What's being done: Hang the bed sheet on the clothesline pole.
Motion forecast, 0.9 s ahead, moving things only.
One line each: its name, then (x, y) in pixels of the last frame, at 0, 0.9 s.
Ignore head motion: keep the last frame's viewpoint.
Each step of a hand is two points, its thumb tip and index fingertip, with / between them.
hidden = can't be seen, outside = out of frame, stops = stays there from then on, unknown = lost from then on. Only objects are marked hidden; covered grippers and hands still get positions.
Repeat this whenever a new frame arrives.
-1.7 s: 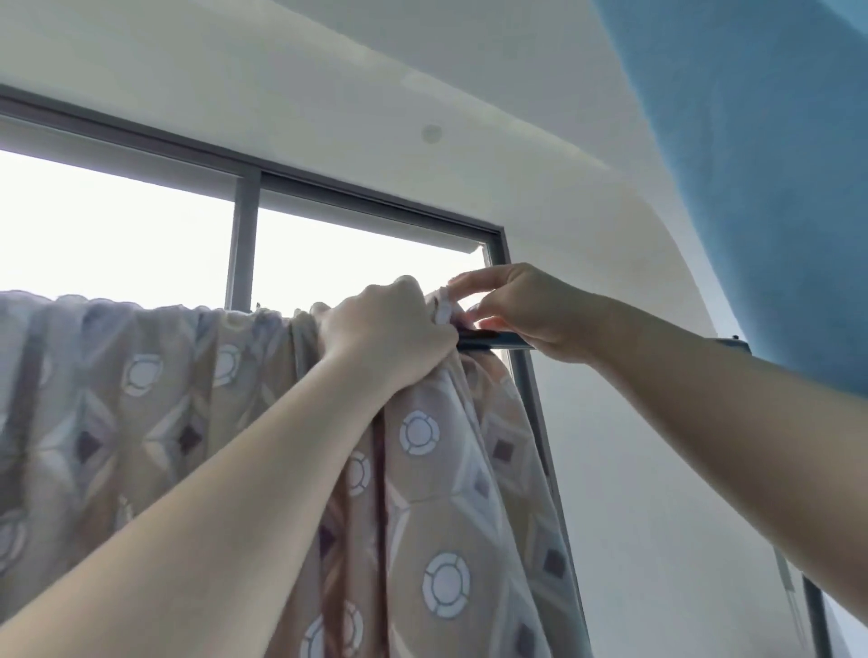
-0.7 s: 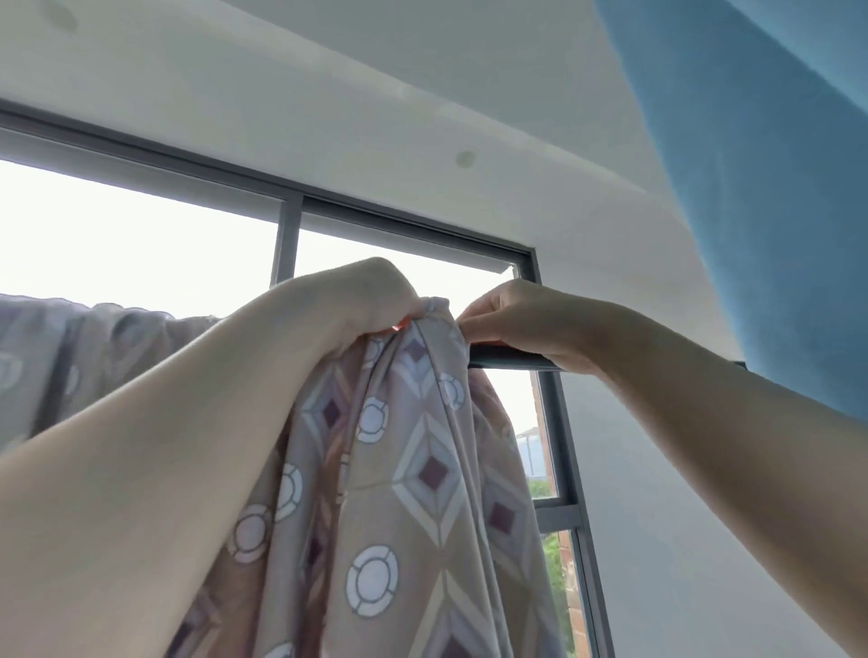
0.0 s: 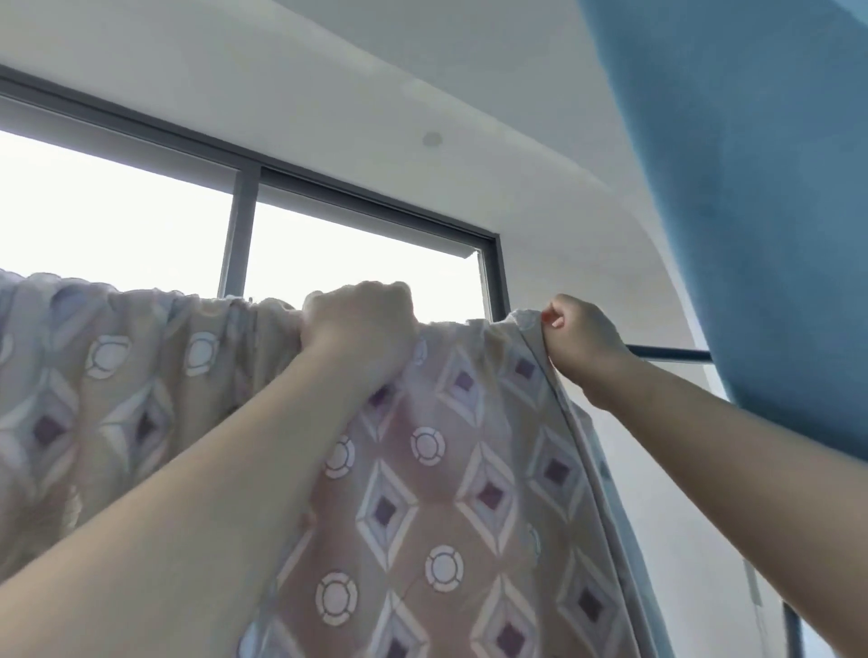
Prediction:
beige diamond-patterned bed sheet: (366, 475) (394, 489)
left hand: (396, 299)/(394, 302) (472, 292)/(457, 291)
right hand: (538, 316)/(538, 334) (513, 316)/(501, 325)

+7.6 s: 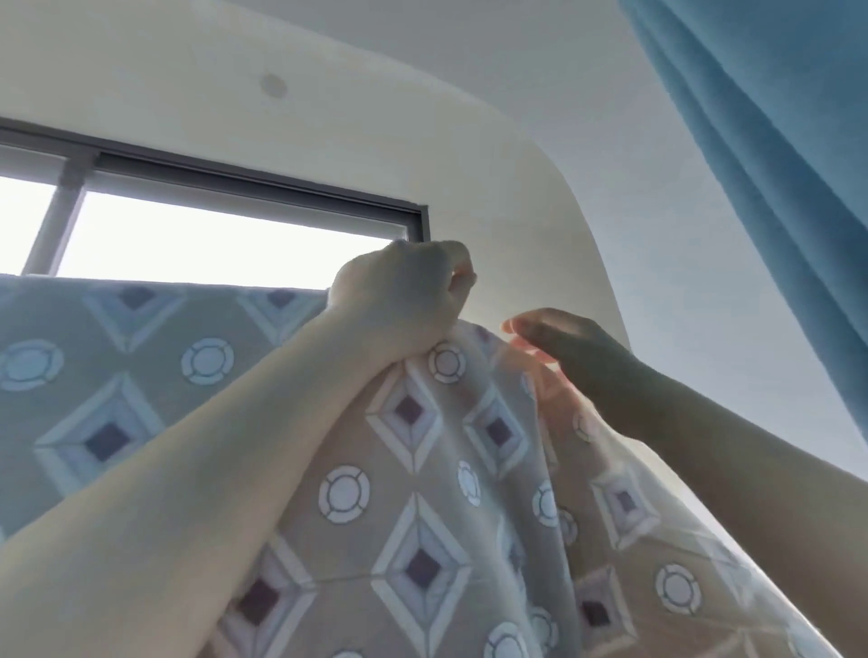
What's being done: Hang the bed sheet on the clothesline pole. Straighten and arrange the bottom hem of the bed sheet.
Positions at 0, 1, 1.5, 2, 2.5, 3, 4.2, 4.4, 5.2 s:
beige diamond-patterned bed sheet: (366, 475) (343, 518) outside outside hidden hidden hidden hidden hidden
right hand: (506, 321)/(496, 330) (634, 483)/(626, 509) outside outside outside outside outside outside outside

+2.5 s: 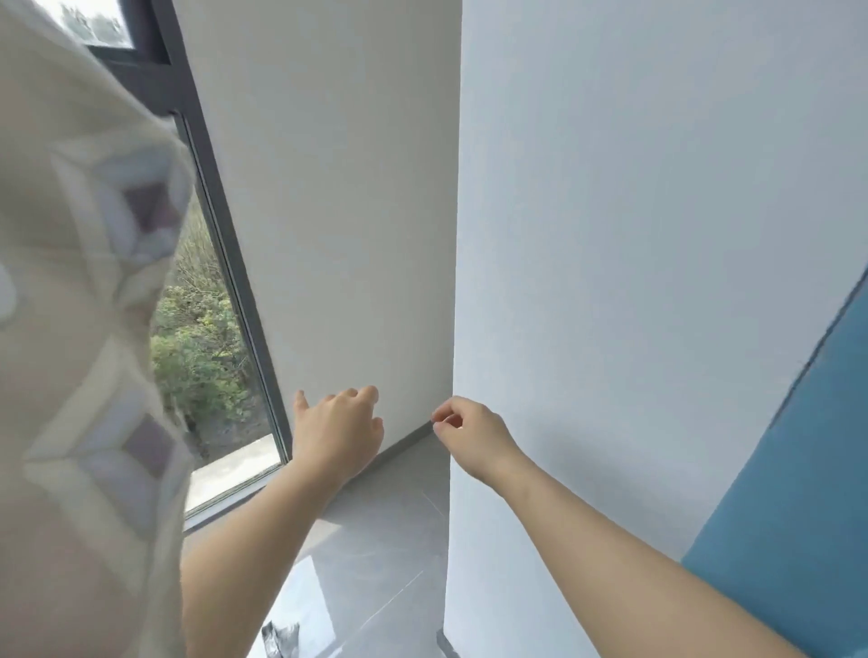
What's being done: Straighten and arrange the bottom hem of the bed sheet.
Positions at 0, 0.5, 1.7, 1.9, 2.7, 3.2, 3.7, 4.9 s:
beige diamond-patterned bed sheet: (81, 353) (81, 353) (81, 353) (81, 353) (81, 353) hidden hidden outside
left hand: (373, 411)/(370, 396) (255, 375)/(251, 372) outside outside outside outside outside outside/(144, 641)
right hand: (439, 417)/(429, 416) (313, 368)/(304, 373) outside outside outside outside outside outside

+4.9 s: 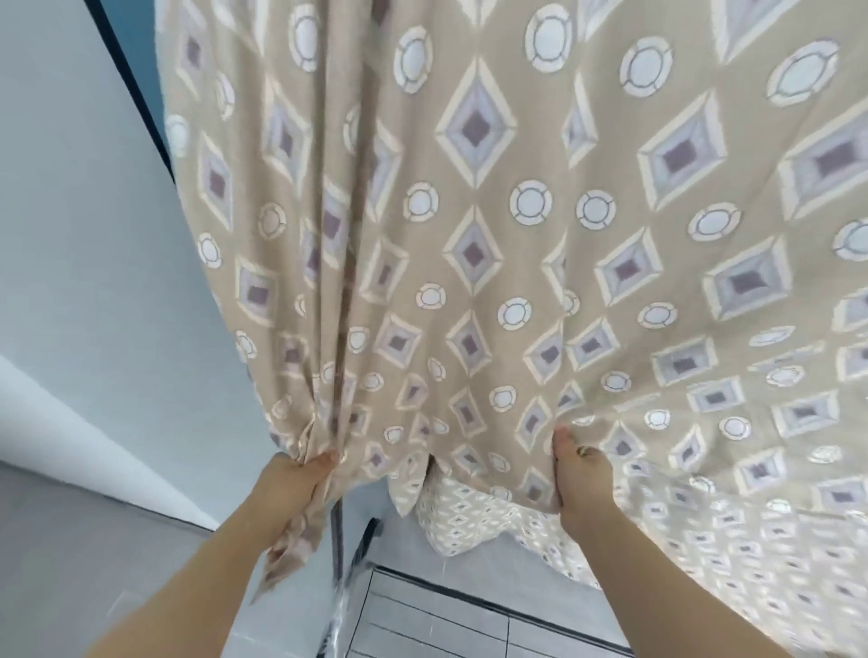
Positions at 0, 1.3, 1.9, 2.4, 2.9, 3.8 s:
beige diamond-patterned bed sheet: (515, 271) (467, 366) (483, 384) (493, 375) (502, 390) (559, 388)
left hand: (337, 452)/(327, 480) (448, 503)/(458, 513) (447, 488)/(449, 482) (452, 479)/(457, 473) (463, 506)/(466, 509) (494, 542)/(490, 543)
right hand: (557, 425)/(564, 458) (520, 516)/(514, 537) (539, 502)/(521, 522) (546, 498)/(537, 488) (546, 527)/(533, 529) (731, 627)/(706, 552)

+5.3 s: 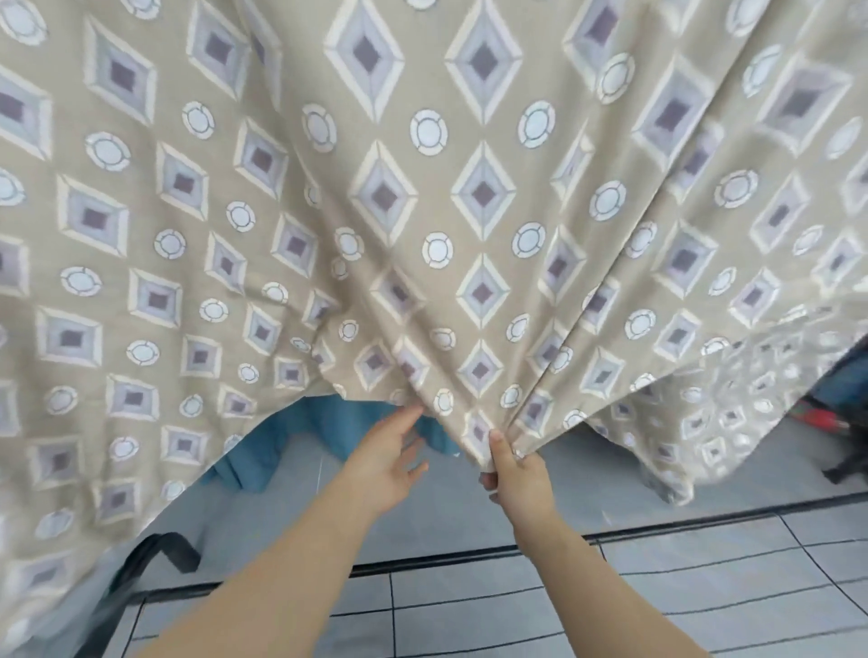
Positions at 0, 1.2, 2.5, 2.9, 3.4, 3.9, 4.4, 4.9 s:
beige diamond-patterned bed sheet: (407, 231) (558, 167) (581, 192) (576, 194) (603, 196) (636, 230) (654, 237) (673, 229)
left hand: (429, 405)/(434, 407) (628, 373)/(558, 361) (508, 379)/(508, 375) (532, 382)/(523, 363) (628, 381)/(596, 366) (644, 375)/(630, 375) (686, 373)/(687, 369) (671, 362)/(647, 352)
right hand: (490, 431)/(477, 445) (727, 394)/(743, 423) (838, 438)/(850, 460) (758, 443)/(753, 442) (796, 433)/(799, 434) (755, 424)/(755, 424) outside (823, 424)/(829, 431)

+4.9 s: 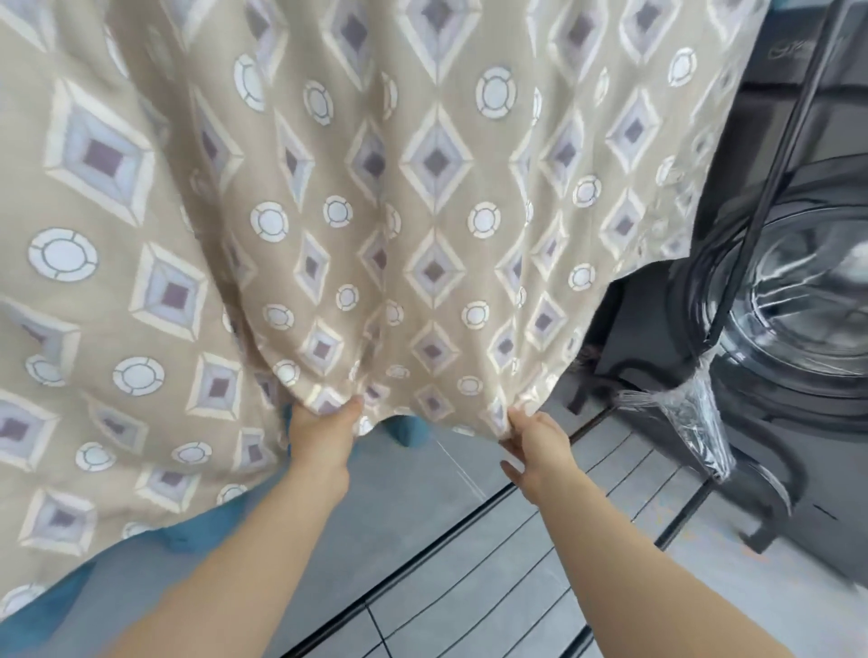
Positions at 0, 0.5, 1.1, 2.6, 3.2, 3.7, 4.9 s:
beige diamond-patterned bed sheet: (332, 231) (347, 262) (338, 259) outside outside outside outside
left hand: (360, 390)/(337, 382) (373, 381)/(360, 376) (364, 388)/(355, 384) outside outside outside outside
right hand: (507, 411)/(509, 419) (467, 423)/(467, 423) (505, 406)/(499, 414) outside outside outside outside

